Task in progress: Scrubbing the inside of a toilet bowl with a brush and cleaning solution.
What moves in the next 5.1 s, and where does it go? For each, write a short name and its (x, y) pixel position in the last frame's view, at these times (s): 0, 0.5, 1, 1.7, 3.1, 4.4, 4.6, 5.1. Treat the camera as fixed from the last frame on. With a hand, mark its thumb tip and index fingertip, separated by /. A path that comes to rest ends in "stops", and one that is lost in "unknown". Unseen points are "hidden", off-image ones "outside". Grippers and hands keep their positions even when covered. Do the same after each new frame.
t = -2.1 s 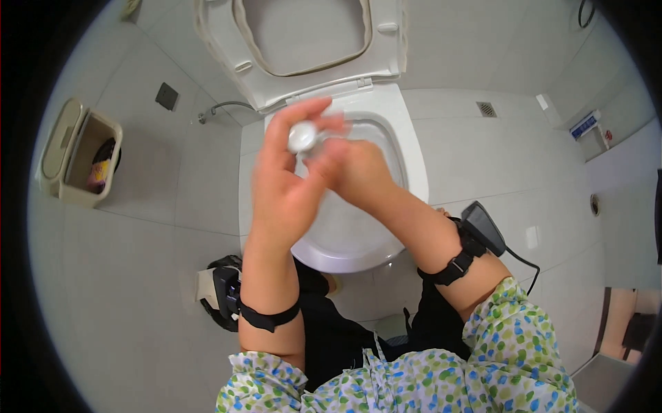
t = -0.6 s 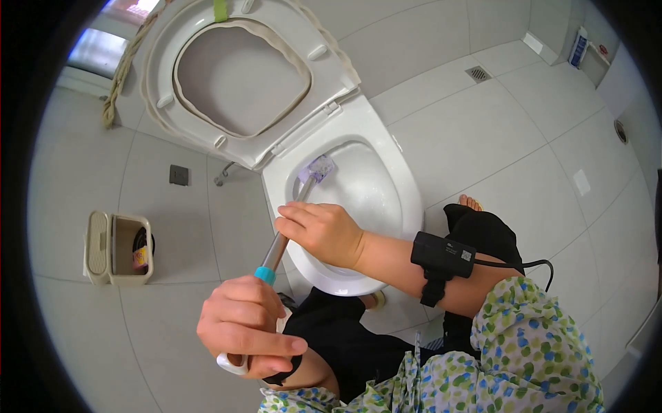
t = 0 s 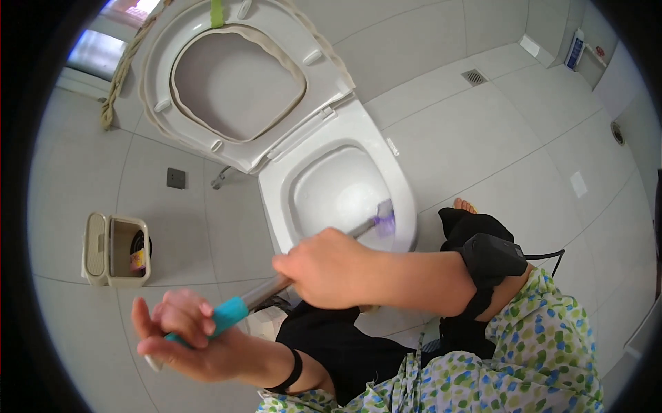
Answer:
toilet brush with teal grip and purple head: (283, 280) (286, 241) (264, 279) (281, 259) (239, 255) (367, 260) (409, 248) (439, 208)
left hand: (146, 367)/(138, 295) (186, 343)/(191, 290) (144, 319)/(156, 300) (188, 266)/(210, 247) (195, 360)/(211, 329) (444, 320)/(440, 301) (456, 344)/(472, 320) (421, 295)/(424, 282)
right hand: (300, 279)/(297, 274) (303, 237)/(300, 233) (292, 279)/(282, 268) (311, 253)/(312, 241) (261, 234)/(251, 224) (387, 257)/(387, 248) (425, 262)/(419, 241) (488, 250)/(458, 211)

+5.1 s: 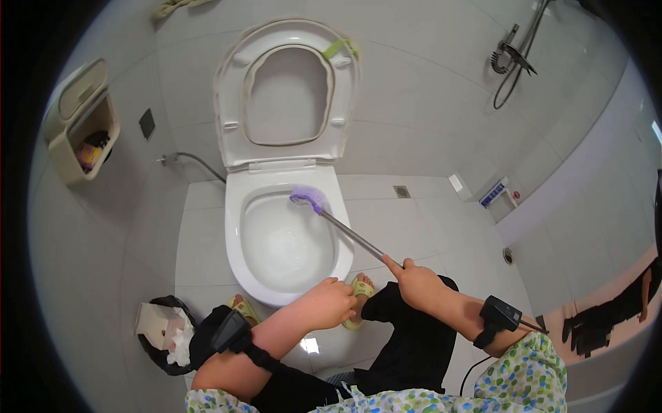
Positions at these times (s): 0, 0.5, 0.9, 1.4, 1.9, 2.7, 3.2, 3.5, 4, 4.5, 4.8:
toilet brush with teal grip and purple head: (376, 253) (361, 247) (349, 229) (363, 253) (369, 202) (388, 228) (365, 251) (351, 272) (358, 264) (328, 248) (328, 250)
left hand: (349, 315)/(352, 305) (343, 309)/(340, 301) (343, 310)/(340, 302) (338, 307)/(335, 299) (331, 306)/(330, 296) (381, 270)/(375, 240) (364, 264)/(344, 267) (342, 278)/(327, 277) (340, 269)/(346, 247) (343, 253)/(337, 251) (343, 255)/(338, 249)
right hand: (405, 286)/(389, 257) (378, 271)/(371, 249) (376, 243)/(358, 227) (398, 247)/(374, 243) (404, 210)/(375, 198) (413, 222)/(403, 222) (415, 248)/(433, 231) (405, 294)/(398, 276) (409, 304)/(395, 286) (477, 273)/(466, 265) (478, 292)/(469, 285)

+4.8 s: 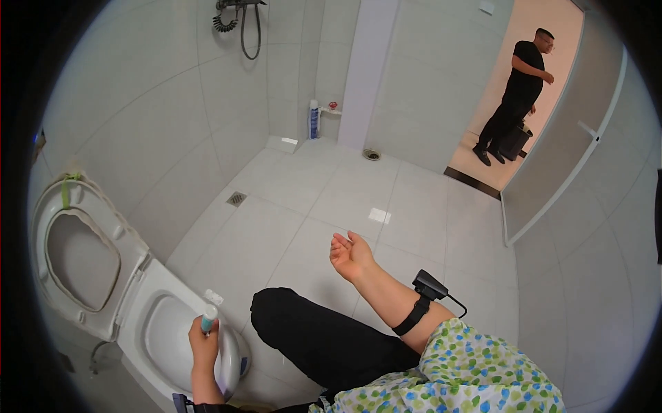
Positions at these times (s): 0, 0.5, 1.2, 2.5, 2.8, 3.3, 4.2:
toilet brush with teal grip and purple head: (205, 328) (207, 332) (207, 339) (189, 355) (195, 371) (197, 353) (204, 352)
left hand: (217, 321)/(211, 319) (213, 326)/(208, 318) (219, 329)/(210, 333) (158, 374)/(154, 376) (156, 372)/(153, 373) (157, 366)/(153, 367) (156, 363)/(152, 365)
right hand: (349, 232)/(335, 235) (338, 233)/(324, 238) (293, 258)/(287, 264) (181, 341)/(195, 343) (189, 358)/(197, 356) (207, 358)/(202, 354) (217, 356)/(208, 350)

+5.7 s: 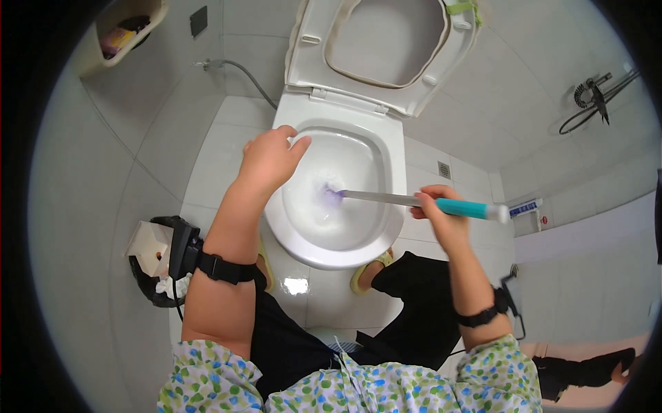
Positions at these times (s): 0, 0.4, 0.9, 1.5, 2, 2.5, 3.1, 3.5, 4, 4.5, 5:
toilet brush with teal grip and purple head: (409, 200) (430, 182) (404, 220) (407, 219) (379, 175) (349, 149) (380, 139) (405, 195) (389, 143) (334, 172) (378, 167)
left hand: (305, 137)/(291, 133) (315, 141)/(294, 133) (306, 141)/(292, 138) (305, 151)/(292, 145) (324, 142)/(311, 140) (392, 150)/(383, 144) (482, 122)/(451, 109) (543, 145)/(498, 96) (494, 131)/(455, 111) (358, 86)/(370, 107) (422, 250)/(425, 225)
right hand: (423, 194)/(421, 193) (451, 205)/(450, 196) (419, 220)/(421, 222) (411, 220)/(410, 214) (367, 177)/(372, 177) (330, 174)/(333, 169) (321, 145)/(327, 146) (354, 215)/(349, 211) (338, 143)/(346, 140) (307, 194)/(315, 187) (343, 164)/(347, 162)

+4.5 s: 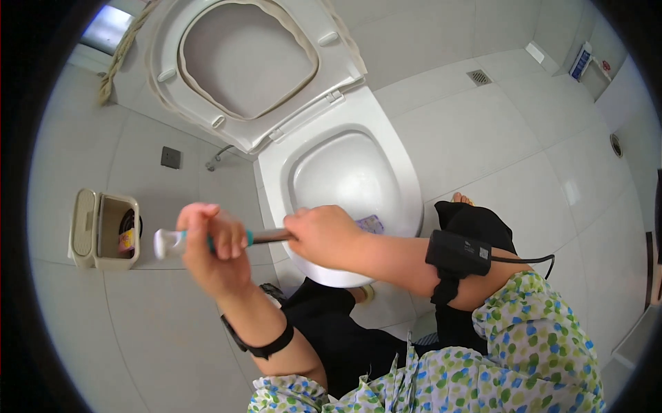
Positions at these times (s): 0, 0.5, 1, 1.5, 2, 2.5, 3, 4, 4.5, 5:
toilet brush with teal grip and purple head: (269, 235) (276, 219) (266, 269) (303, 221) (274, 251) (288, 311) (322, 207) (381, 174) (426, 179) (399, 169)
left hand: (186, 217)/(209, 210) (237, 331)/(245, 305) outside/(274, 361) (307, 355)/(313, 326) (328, 391)/(303, 303) (237, 412)/(207, 397) (337, 206)/(330, 182) (224, 182)/(244, 170) (237, 183)/(257, 175) (238, 180)/(256, 172)
right hand: (291, 244)/(295, 233) (297, 204)/(296, 201) (271, 258)/(272, 252) (320, 206)/(319, 201) (282, 236)/(272, 236) (303, 309)/(289, 298) (333, 212)/(338, 207) (366, 190)/(367, 186) (407, 193)/(399, 190) (380, 178)/(371, 175)

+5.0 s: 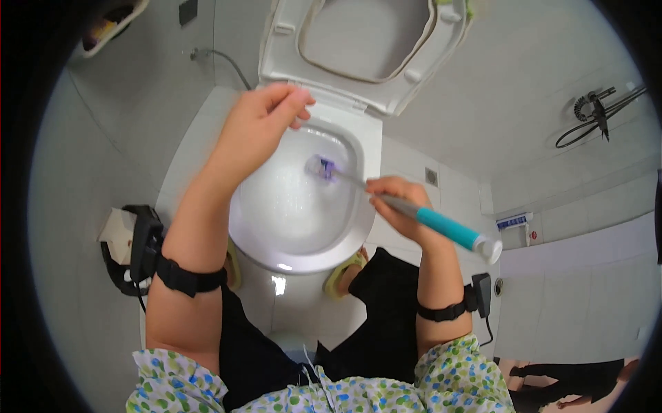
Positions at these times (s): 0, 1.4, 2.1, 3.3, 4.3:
toilet brush with teal grip and purple head: (397, 203) (298, 180) (288, 162) (273, 202) (293, 208)
left hand: (304, 93)/(311, 104) (321, 127)/(335, 146) outside/(294, 322) (375, 139)/(367, 150) (403, 378)/(398, 315)
right hand: (377, 198)/(372, 191) (288, 190)/(284, 179) (245, 165)/(255, 149) (252, 216)/(250, 205) (255, 201)/(257, 193)

